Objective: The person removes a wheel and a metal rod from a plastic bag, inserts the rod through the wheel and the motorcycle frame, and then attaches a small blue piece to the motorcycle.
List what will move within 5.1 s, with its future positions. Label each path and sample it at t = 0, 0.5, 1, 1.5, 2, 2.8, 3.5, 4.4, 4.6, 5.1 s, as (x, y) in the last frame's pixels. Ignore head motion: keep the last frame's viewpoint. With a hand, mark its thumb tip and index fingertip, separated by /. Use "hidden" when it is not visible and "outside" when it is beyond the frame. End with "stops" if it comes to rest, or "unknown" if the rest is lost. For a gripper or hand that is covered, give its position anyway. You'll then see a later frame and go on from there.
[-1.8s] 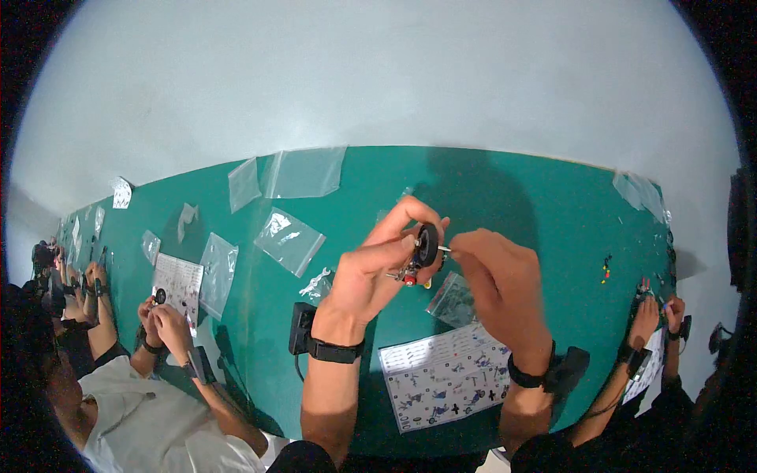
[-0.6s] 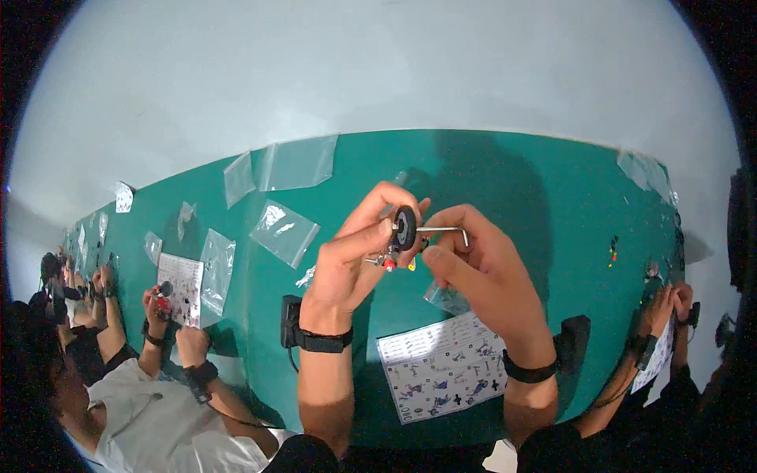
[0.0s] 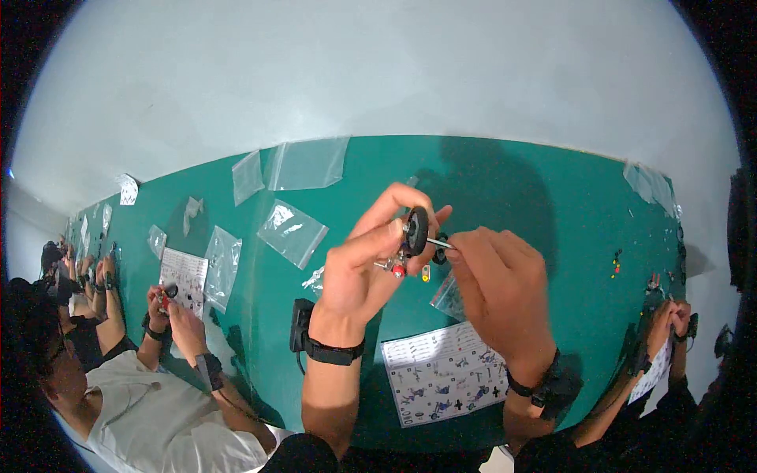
small metal toy motorcycle: (413, 250) (424, 252) (424, 254) (427, 263) (427, 261) (432, 297) (438, 280) (422, 240) (427, 246) (426, 237)
silver L-shaped hex key: (445, 244) (450, 249) (451, 250) (454, 263) (450, 260) (463, 296) (468, 276) hidden hidden (465, 256)
left hand: (396, 219)/(418, 221) (404, 218)/(428, 225) (399, 226)/(434, 224) (412, 235)/(441, 238) (410, 233)/(444, 231) (427, 268)/(462, 270) (441, 253)/(475, 248) (434, 258)/(433, 229) (438, 264)/(431, 234) (439, 254)/(437, 228)
right hand: (452, 253)/(458, 249) (459, 266)/(472, 265) (463, 267)/(462, 241) (477, 284)/(480, 279) (460, 268)/(473, 279) (467, 298)/(484, 338) (477, 278)/(492, 316) (460, 238)/(462, 216) (448, 258)/(446, 225) (468, 241)/(464, 222)

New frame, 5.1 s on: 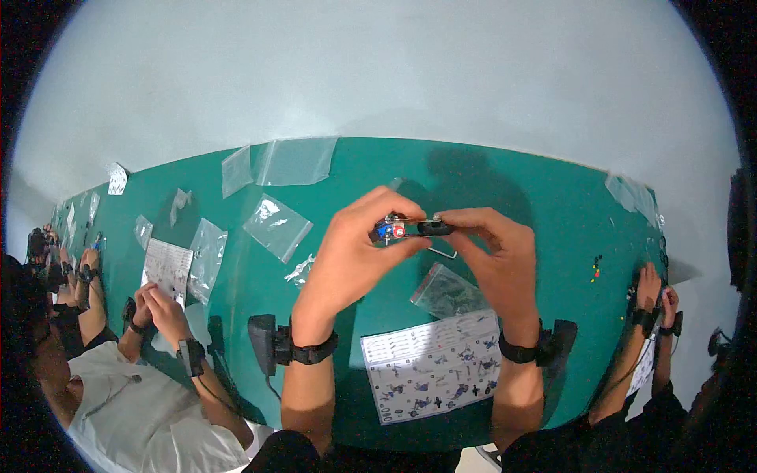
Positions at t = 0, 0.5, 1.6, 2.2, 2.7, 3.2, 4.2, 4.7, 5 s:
small metal toy motorcycle: (408, 229) (413, 233) (471, 272) (476, 284) (470, 295) (471, 299) (445, 293) (442, 305) (440, 309)
left hand: (420, 246)/(418, 221) (428, 245)/(427, 221) (473, 289)/(484, 254) (472, 301)/(485, 265) (466, 312)/(481, 277) (464, 313)/(480, 287) (450, 311)/(464, 279) (452, 332)/(460, 295) (447, 333)/(458, 303)
right hand: (448, 235)/(445, 216) (449, 237)/(447, 218) (480, 288)/(500, 245) (508, 281)/(498, 261) (494, 287)/(495, 275) (494, 290)/(500, 281) (488, 297)/(484, 279) (482, 307)/(481, 294) (477, 318)/(478, 305)

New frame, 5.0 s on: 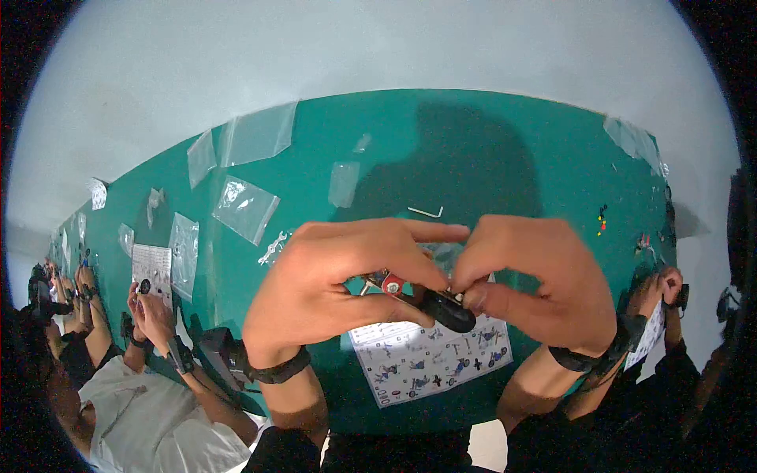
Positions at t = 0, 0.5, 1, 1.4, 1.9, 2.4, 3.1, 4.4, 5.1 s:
small metal toy motorcycle: (408, 293) (403, 292) (389, 277) (389, 276) (398, 241) (395, 249) (396, 259) (381, 274) (357, 329)
left hand: (423, 321)/(432, 284) (416, 318)/(423, 277) (412, 308)/(413, 265) (414, 307)/(413, 267) (422, 268)/(408, 237) (421, 270)/(417, 242) (423, 298)/(415, 253) (430, 317)/(407, 252) (394, 381)/(397, 325)
right hand: (458, 303)/(458, 286) (439, 289)/(462, 296) (448, 279)/(440, 264) (440, 281)/(453, 277) (448, 241)/(450, 233) (448, 247)/(448, 240) (434, 227)/(446, 269) (444, 270)/(434, 246) (420, 349)/(414, 329)

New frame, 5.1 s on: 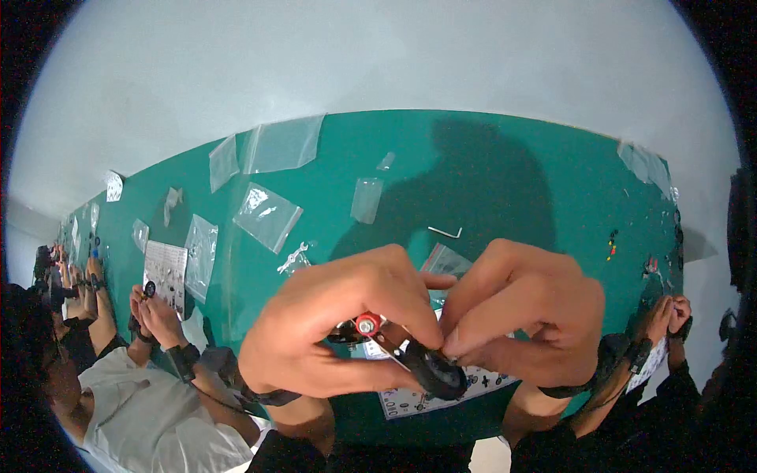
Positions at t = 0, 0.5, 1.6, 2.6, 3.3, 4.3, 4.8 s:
small metal toy motorcycle: (390, 342) (417, 363) (419, 341) (441, 313) (441, 312) (439, 214) (456, 232)
left hand: (419, 390)/(428, 339) (444, 395)/(448, 347) (438, 368)/(440, 328) (450, 372)/(466, 332) (443, 384)/(470, 336) (449, 234)/(422, 194) (428, 219)/(438, 190)
right hand: (445, 362)/(444, 343) (467, 364)/(470, 346) (462, 345)/(458, 325) (479, 379)/(489, 313) (472, 394)/(479, 299) (423, 254)/(428, 187) (447, 264)/(443, 241)

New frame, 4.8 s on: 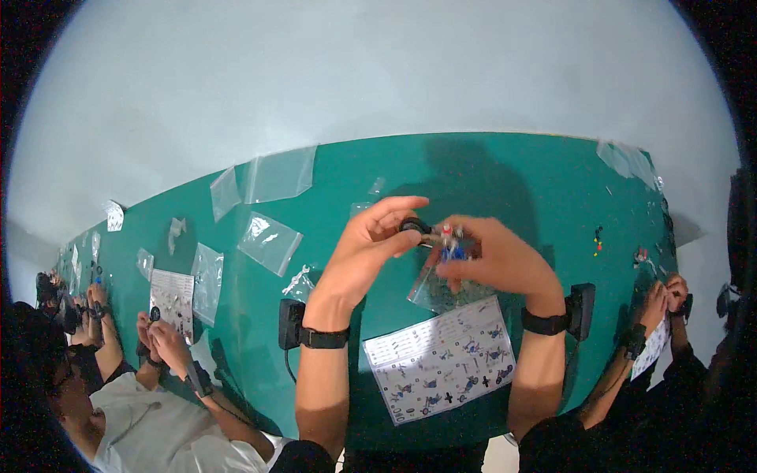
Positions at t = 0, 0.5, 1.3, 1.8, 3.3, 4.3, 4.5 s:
small metal toy motorcycle: (444, 242) (424, 203) (428, 211) (426, 212) (433, 206) (430, 204) (441, 207)
left hand: (418, 234)/(425, 207) (400, 216)/(390, 208) (403, 220)/(391, 204) (406, 219)/(398, 205) (411, 214)/(404, 192) (416, 208)/(413, 192) (418, 216)/(415, 197)
right hand: (438, 272)/(433, 252) (450, 214)/(452, 200) (459, 220)/(461, 199) (454, 214)/(456, 198) (451, 204)/(450, 198) (449, 201)/(447, 192) (455, 201)/(451, 191)

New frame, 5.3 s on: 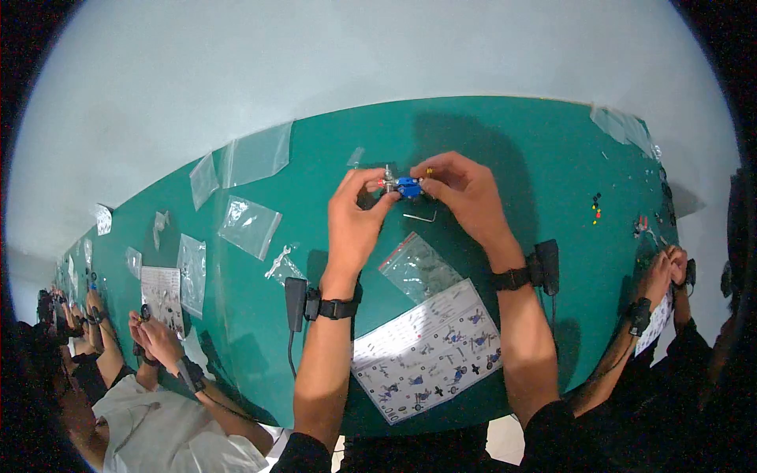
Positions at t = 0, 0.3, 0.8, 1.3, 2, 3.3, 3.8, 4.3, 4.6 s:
small metal toy motorcycle: (406, 187) (398, 187) (399, 187) (399, 192) (415, 200) (402, 195) (392, 210) (395, 192) (383, 196)
left hand: (394, 194)/(386, 173) (387, 194)/(379, 176) (392, 200)/(376, 170) (377, 196)/(371, 173) (400, 212)/(399, 175) (541, 356)/(564, 339) (565, 415)/(587, 391) (550, 420)/(589, 381) (547, 419)/(589, 382)
right hand: (425, 183)/(420, 169) (420, 183)/(415, 172) (419, 188)/(415, 175) (420, 189)/(419, 175) (432, 186)/(431, 175) (422, 192)/(421, 185) (404, 200)/(404, 191) (413, 185)/(414, 178) (400, 192)/(401, 185)

